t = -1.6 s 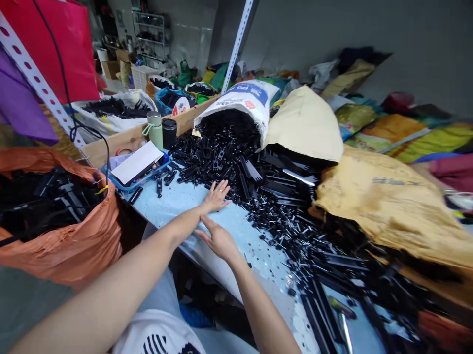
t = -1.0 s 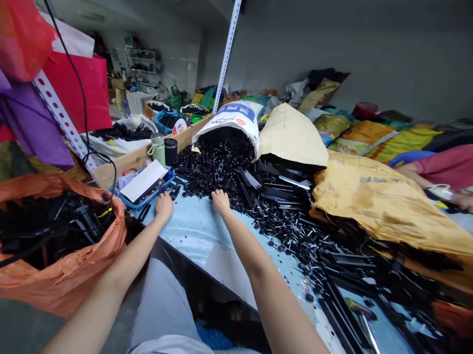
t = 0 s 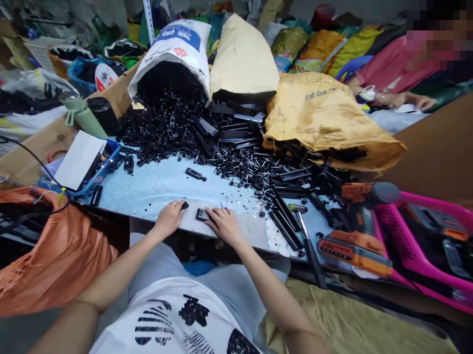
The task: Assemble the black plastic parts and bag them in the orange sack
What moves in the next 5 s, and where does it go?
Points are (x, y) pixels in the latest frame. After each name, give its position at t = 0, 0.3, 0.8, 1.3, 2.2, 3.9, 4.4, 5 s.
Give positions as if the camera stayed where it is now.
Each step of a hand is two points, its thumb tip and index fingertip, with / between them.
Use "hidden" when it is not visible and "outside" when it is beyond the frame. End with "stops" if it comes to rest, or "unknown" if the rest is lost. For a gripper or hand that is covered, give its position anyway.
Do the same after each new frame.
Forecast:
short black plastic link: (184, 206) (190, 209) (192, 216) (193, 222) stops
left hand: (183, 210)/(186, 201) (193, 212)/(194, 199) (196, 209)/(199, 196) (191, 209)/(186, 200) (183, 216)/(183, 205) (212, 219)/(208, 208) (214, 217)/(209, 207) (206, 216)/(208, 210)
right hand: (209, 222)/(207, 209) (205, 208)/(201, 196) (205, 215)/(205, 197) (216, 198)/(215, 186) (309, 146)/(333, 154) unknown

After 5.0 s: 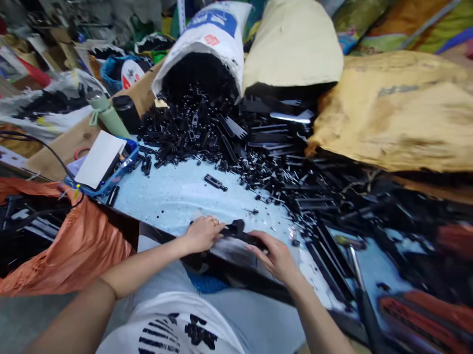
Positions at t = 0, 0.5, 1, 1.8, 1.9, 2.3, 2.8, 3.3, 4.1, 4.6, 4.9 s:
long black plastic plate: (220, 233) (210, 231) (208, 232) (216, 229) (216, 229) (216, 229) (216, 231) (219, 231) (225, 234) (203, 226) (210, 227)
forked black plastic bracket: (248, 237) (237, 247) (235, 245) (249, 246) (249, 246) (249, 246) (248, 246) (250, 246) (243, 243) (249, 248) (252, 251)
left hand: (221, 235)/(224, 227) (234, 257)/(232, 230) (230, 252)/(228, 234) (211, 206)/(211, 202) (196, 211)/(195, 207) (196, 220)/(197, 218) (209, 235)/(212, 221) (231, 249)/(231, 232) (220, 242)/(215, 234) (203, 240)/(202, 236) (197, 233)/(198, 233)
right hand: (247, 244)/(246, 236) (245, 255)/(251, 251) (246, 252)/(250, 247) (248, 204)/(246, 201) (242, 212)/(242, 209) (239, 231)/(238, 230) (236, 246)/(237, 229) (240, 248)/(234, 231) (239, 249)/(234, 237) (200, 233)/(193, 222) (195, 228)/(190, 214)

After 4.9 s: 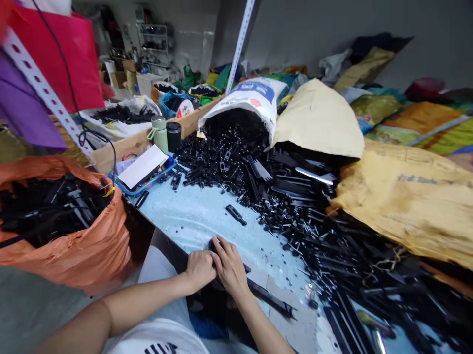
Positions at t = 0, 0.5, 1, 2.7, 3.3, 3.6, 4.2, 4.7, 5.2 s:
long black plastic plate: (225, 256) (227, 253) (233, 259) hidden (236, 209) stops
forked black plastic bracket: (266, 296) (266, 285) (261, 280) hidden hidden hidden hidden hidden hidden
long black plastic plate: hidden hidden hidden hidden (268, 169) (290, 183) (249, 275) (251, 269) (262, 261)
short black plastic link: hidden hidden hidden hidden hidden (194, 173) (222, 212) (237, 253) (248, 256)
left hand: (212, 258)/(211, 259) (215, 255)/(209, 253) (242, 278)/(244, 260) unknown
right hand: (215, 252)/(212, 237) (239, 259)/(239, 240) (248, 279)/(250, 259) (248, 245)/(243, 236) (274, 177)/(276, 173) (297, 195)/(300, 188) (254, 285)/(255, 265) (254, 259)/(249, 240) (256, 269)/(259, 246)

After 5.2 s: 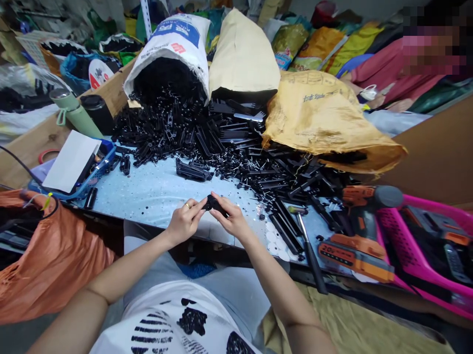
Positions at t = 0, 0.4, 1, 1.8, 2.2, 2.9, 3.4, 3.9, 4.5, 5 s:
long black plastic plate: (217, 206) (211, 206) (207, 204) (203, 218) (194, 217) (190, 219) (207, 219) (207, 219) (207, 219) (211, 222)
short black plastic link: (205, 206) hidden hidden (193, 229) hidden hidden (196, 226) (196, 226) (196, 226) (200, 231)
forked black plastic bracket: hidden hidden hidden (312, 177) (216, 236) (216, 228) (229, 232) (234, 233) stops
left hand: (202, 212)/(207, 200) (204, 208)/(207, 193) (198, 207)/(201, 195) (199, 219)/(206, 213) (209, 221)/(212, 215) (213, 234)/(207, 219) (223, 185)/(228, 183) (209, 191)/(210, 191) (188, 210)/(190, 213) (203, 227)/(209, 216)
right hand: (212, 213)/(210, 194) (212, 209)/(211, 190) (204, 209)/(206, 191) (296, 184)/(299, 181) (222, 241)/(228, 237) (222, 231)/(228, 226) (232, 235)/(236, 230) (241, 188)/(238, 185) (230, 215)/(229, 213) (227, 226)/(221, 221)

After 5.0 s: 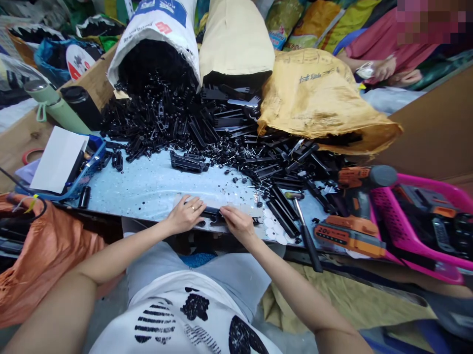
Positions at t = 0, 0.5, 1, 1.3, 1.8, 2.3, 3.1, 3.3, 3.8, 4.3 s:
long black plastic plate: (210, 212) (215, 215) (212, 213) (206, 217) (215, 293) (194, 163) (186, 163) stops
forked black plastic bracket: (235, 220) (232, 224) (228, 220) (223, 227) (239, 301) hidden hidden hidden hidden hidden
long black plastic plate: hidden hidden hidden hidden hidden (212, 131) (212, 198) (215, 208) (216, 205) (215, 212)
short black plastic link: hidden hidden hidden hidden hidden hidden (189, 197) (202, 205) (195, 203) (199, 207)
left hand: (202, 218)/(207, 207) (209, 225)/(216, 211) (210, 220)/(212, 205) (209, 215)/(197, 212) (187, 319)/(223, 279) (195, 173)/(189, 160) (189, 198)/(192, 192) (201, 209)/(207, 198) (196, 206)/(199, 196) (203, 210)/(207, 199)
right hand: (226, 215)/(220, 211) (226, 225)/(219, 212) (225, 224)/(229, 207) (224, 235)/(237, 224) (237, 303)/(203, 260) (212, 138)/(217, 134) (208, 203)/(206, 194) (214, 193)/(208, 189) (219, 205)/(219, 193) (210, 203)/(205, 192)

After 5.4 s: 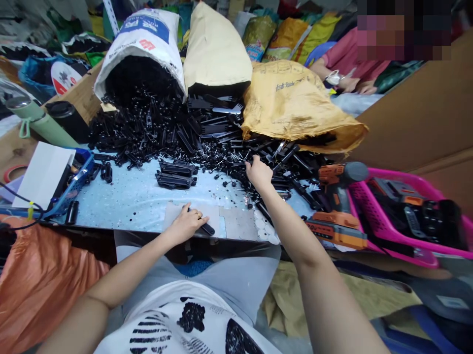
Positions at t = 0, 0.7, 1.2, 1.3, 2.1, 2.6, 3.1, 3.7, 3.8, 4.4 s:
long black plastic plate: (202, 225) (185, 214) (182, 216) (181, 216) (193, 215) (193, 215) (193, 215) (198, 219) (199, 217) (190, 282)
forked black plastic bracket: (249, 160) (211, 231) (207, 224) (206, 224) (216, 223) (216, 223) (216, 223) (221, 223) (223, 221) (208, 289)
left hand: (196, 222)/(210, 220) (199, 217)/(202, 211) (205, 231)/(200, 211) (204, 232)/(199, 212) (207, 171)/(209, 170) (175, 197)/(181, 195) (172, 211)/(176, 213) (207, 228)/(204, 213) (208, 227)/(205, 213) (185, 257)/(186, 253)
right hand: (246, 162)/(254, 157) (216, 232)/(221, 227) (214, 226)/(217, 221) (213, 226)/(216, 221) (223, 194)/(224, 188) (215, 211)/(210, 211) (210, 215)/(205, 210) (211, 226)/(209, 211) (211, 226)/(207, 213) (221, 269)/(221, 262)

